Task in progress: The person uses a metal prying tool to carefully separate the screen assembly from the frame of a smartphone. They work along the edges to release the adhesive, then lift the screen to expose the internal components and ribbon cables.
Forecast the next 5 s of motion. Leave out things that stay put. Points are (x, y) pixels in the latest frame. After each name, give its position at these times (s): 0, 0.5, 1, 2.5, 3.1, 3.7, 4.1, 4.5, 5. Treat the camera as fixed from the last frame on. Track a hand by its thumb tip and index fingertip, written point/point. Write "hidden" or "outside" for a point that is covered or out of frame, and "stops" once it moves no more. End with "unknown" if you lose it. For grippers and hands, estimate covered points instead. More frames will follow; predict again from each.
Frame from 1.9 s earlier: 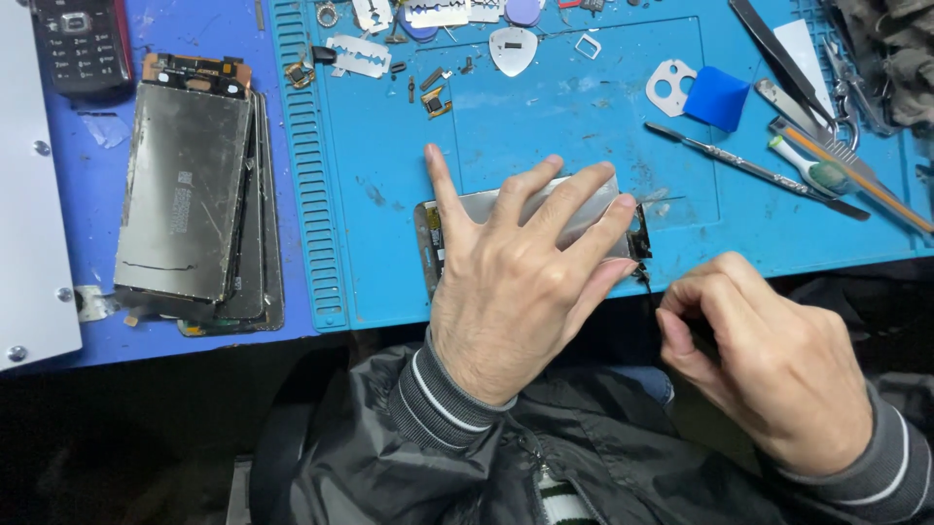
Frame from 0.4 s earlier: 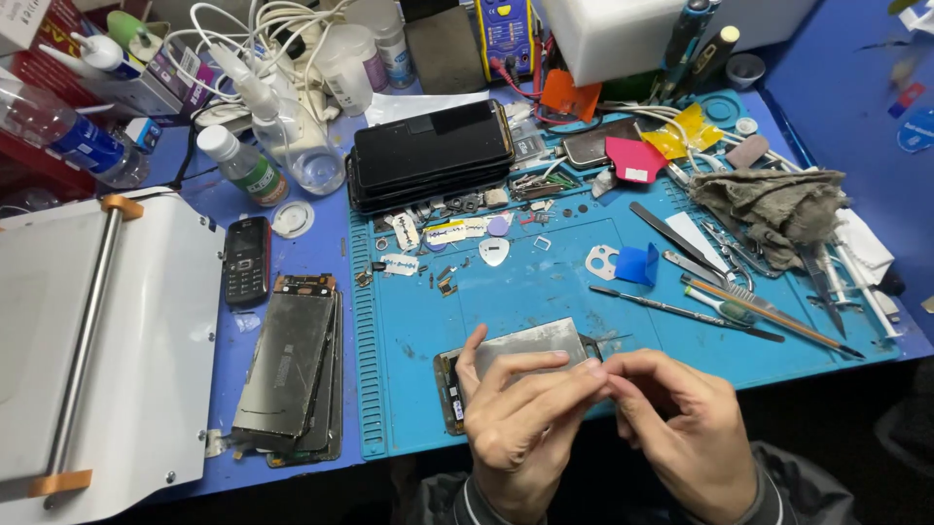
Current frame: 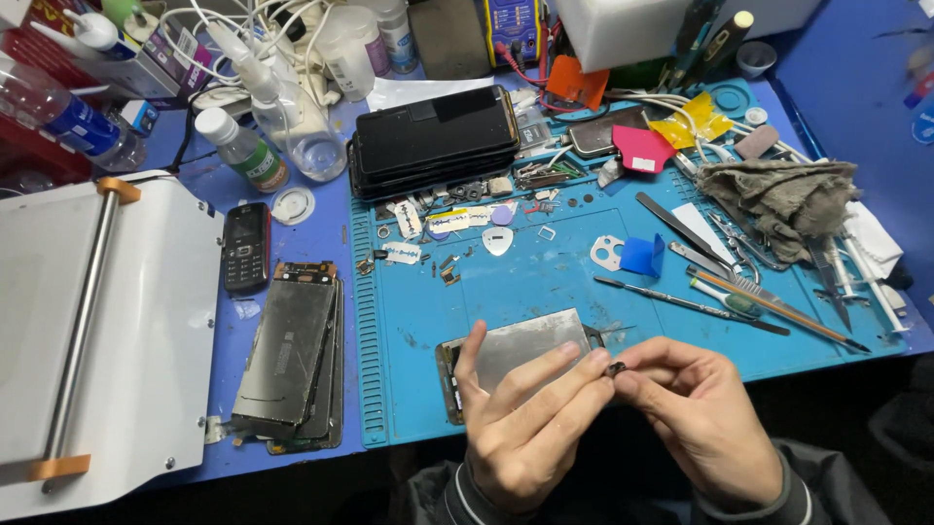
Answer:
smartphone screen panel with silver backing: (515, 365) (515, 365) (515, 365) (532, 362) (494, 357) (517, 345) (514, 361) (515, 364) (502, 370)
left hand: (595, 397)/(613, 384) (576, 396)/(594, 381) (590, 404)/(625, 378) (576, 361)/(582, 344) (530, 358)/(526, 344) (562, 331)/(565, 320) (556, 355)/(561, 341) (546, 355)/(557, 359) (526, 358)/(548, 345)
right hand: (620, 384)/(617, 368) (613, 402)/(594, 387) (637, 376)/(626, 360) (919, 502)/outside outside outside (902, 443)/(915, 467) (768, 394)/(752, 382) (656, 334)/(650, 318)

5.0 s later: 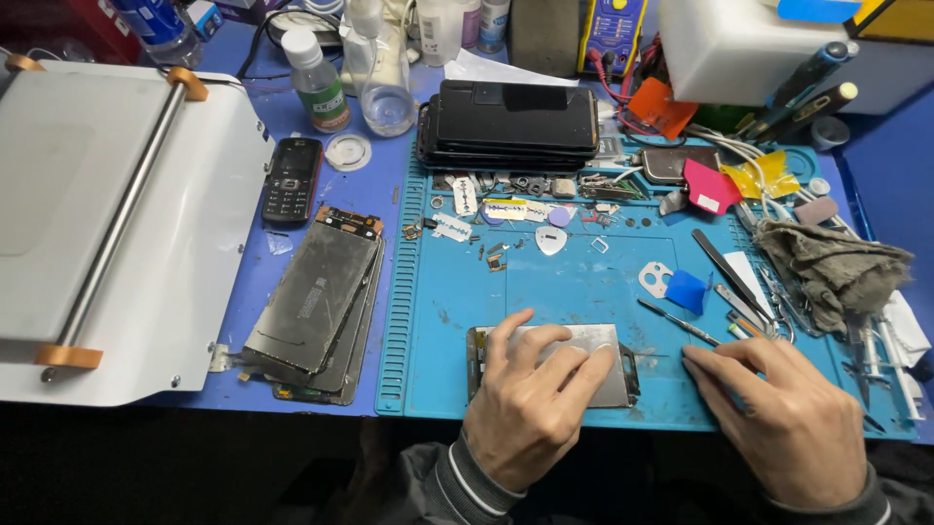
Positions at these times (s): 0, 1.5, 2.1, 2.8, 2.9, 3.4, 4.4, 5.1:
smartphone screen panel with silver backing: (547, 366) (553, 363) (554, 355) (548, 342) (548, 341) (545, 336) (528, 341) (528, 341)
black phone bezel fragment: (630, 373) (630, 373) (647, 351) (635, 328) (635, 329) (716, 346) (650, 371) (660, 354)
left hand: (586, 360)/(607, 352) (621, 417)/(596, 306) (626, 393)/(588, 307) (619, 366)/(565, 298) (618, 365)/(564, 301) (608, 346)/(551, 292) (651, 360)/(657, 356) (637, 358)/(655, 312)
right hand: (694, 367)/(692, 351) (698, 367)/(696, 368) (644, 377)/(657, 389) (642, 352)/(649, 372) (643, 354)/(650, 373) (726, 358)/(726, 374) (661, 376)/(647, 363) (691, 357)/(680, 342)

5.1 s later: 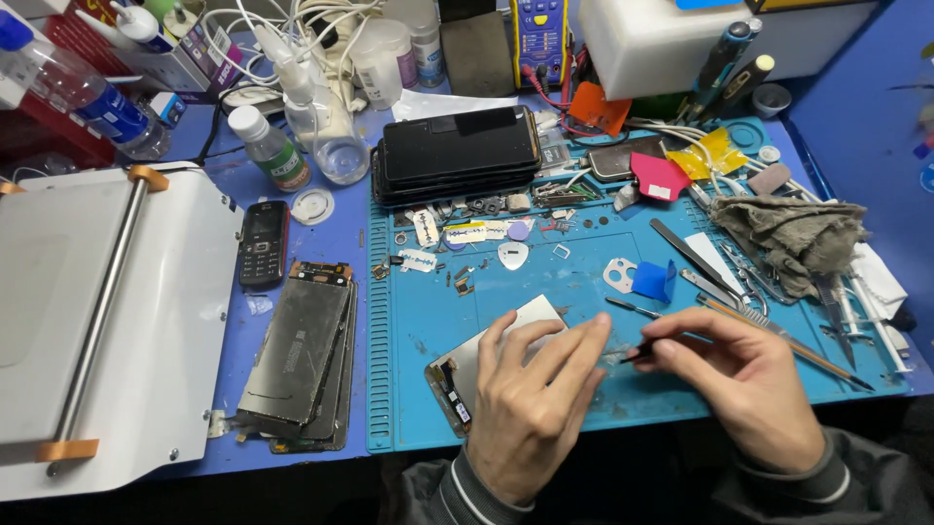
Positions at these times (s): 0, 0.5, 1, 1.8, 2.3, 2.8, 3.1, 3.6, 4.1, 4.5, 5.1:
left hand: (599, 365)/(604, 318) (606, 374)/(604, 342) (608, 384)/(604, 352) (605, 372)/(603, 345) (597, 376)/(621, 347) (580, 377)/(594, 351) (572, 368)/(589, 348) stops
right hand: (663, 351)/(651, 338) (872, 462)/(863, 448) unknown

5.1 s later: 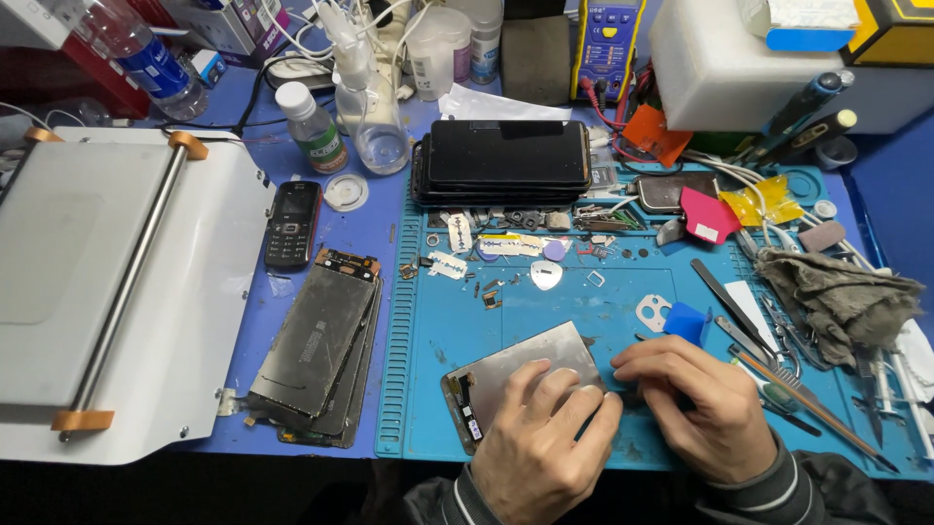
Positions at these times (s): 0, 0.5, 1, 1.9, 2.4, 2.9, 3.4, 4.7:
smartphone screen panel with silver backing: (522, 386) (523, 378) (536, 386) (599, 419) (594, 436) (591, 431) stops
left hand: (605, 413)/(610, 395) (586, 415)/(533, 297) (599, 400)/(565, 342) (600, 369)/(585, 352) (605, 382)/(597, 359) (599, 373)/(598, 347) stops
right hand: (646, 368)/(621, 376) (647, 372)/(621, 380) (653, 356)/(650, 336) (668, 353)/(653, 350) (665, 360)/(653, 376) (670, 358)/(657, 380) stops

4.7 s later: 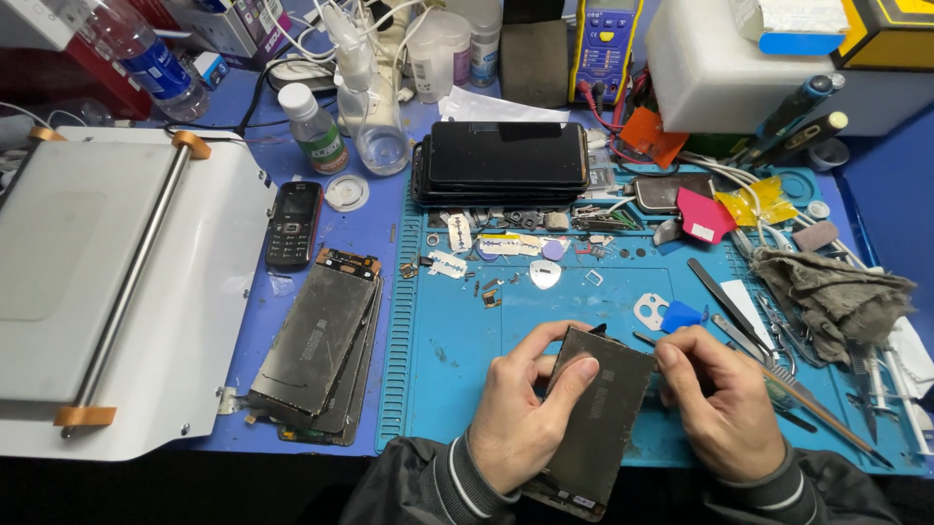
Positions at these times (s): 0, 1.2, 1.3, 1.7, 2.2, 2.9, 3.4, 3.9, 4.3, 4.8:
smartphone screen panel with silver backing: (587, 420) (578, 402) (585, 405) (594, 405) (597, 402) (596, 402) (584, 390) stops
left hand: (592, 362)/(595, 336) (573, 347)/(569, 310) (580, 353)/(576, 312) (591, 365)/(585, 318) (600, 373)/(592, 330) (598, 366)/(584, 369) (579, 351)/(571, 351) (583, 354)/(577, 346) (583, 353)/(578, 343) (580, 353)/(575, 337)
right hand: (664, 350)/(657, 375) (691, 333)/(646, 321) (665, 347)/(641, 322) (652, 351)/(639, 356) (655, 351)/(647, 356) (653, 349)/(642, 350) (646, 359)/(643, 369) (648, 360)/(640, 320) (674, 342)/(657, 347) (692, 338)/(680, 356)

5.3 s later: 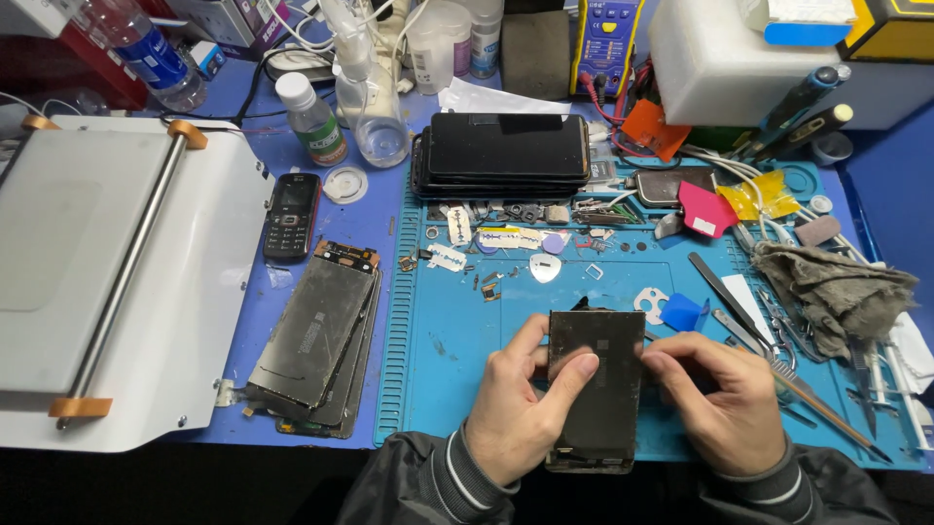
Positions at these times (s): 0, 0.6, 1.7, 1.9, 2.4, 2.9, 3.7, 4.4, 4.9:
smartphone screen panel with silver backing: (594, 391) (591, 391) (574, 374) (582, 380) (572, 370) (572, 375) (586, 379) (560, 354) (536, 337)
left hand: (593, 357)/(591, 334) (610, 371)/(576, 357) (585, 349)/(561, 316) (596, 359)/(570, 334) (584, 347)/(557, 316) (583, 348)/(559, 316) (602, 371)/(597, 322) (573, 341)/(556, 305) (547, 324)/(522, 289)
right hand: (651, 353)/(644, 360) (646, 362)/(641, 368) (664, 350)/(637, 327) (630, 380)/(627, 350) (654, 368)/(649, 377) (660, 352)/(642, 326) (637, 381)/(641, 392) (636, 381)/(643, 395) (679, 348)/(653, 357)

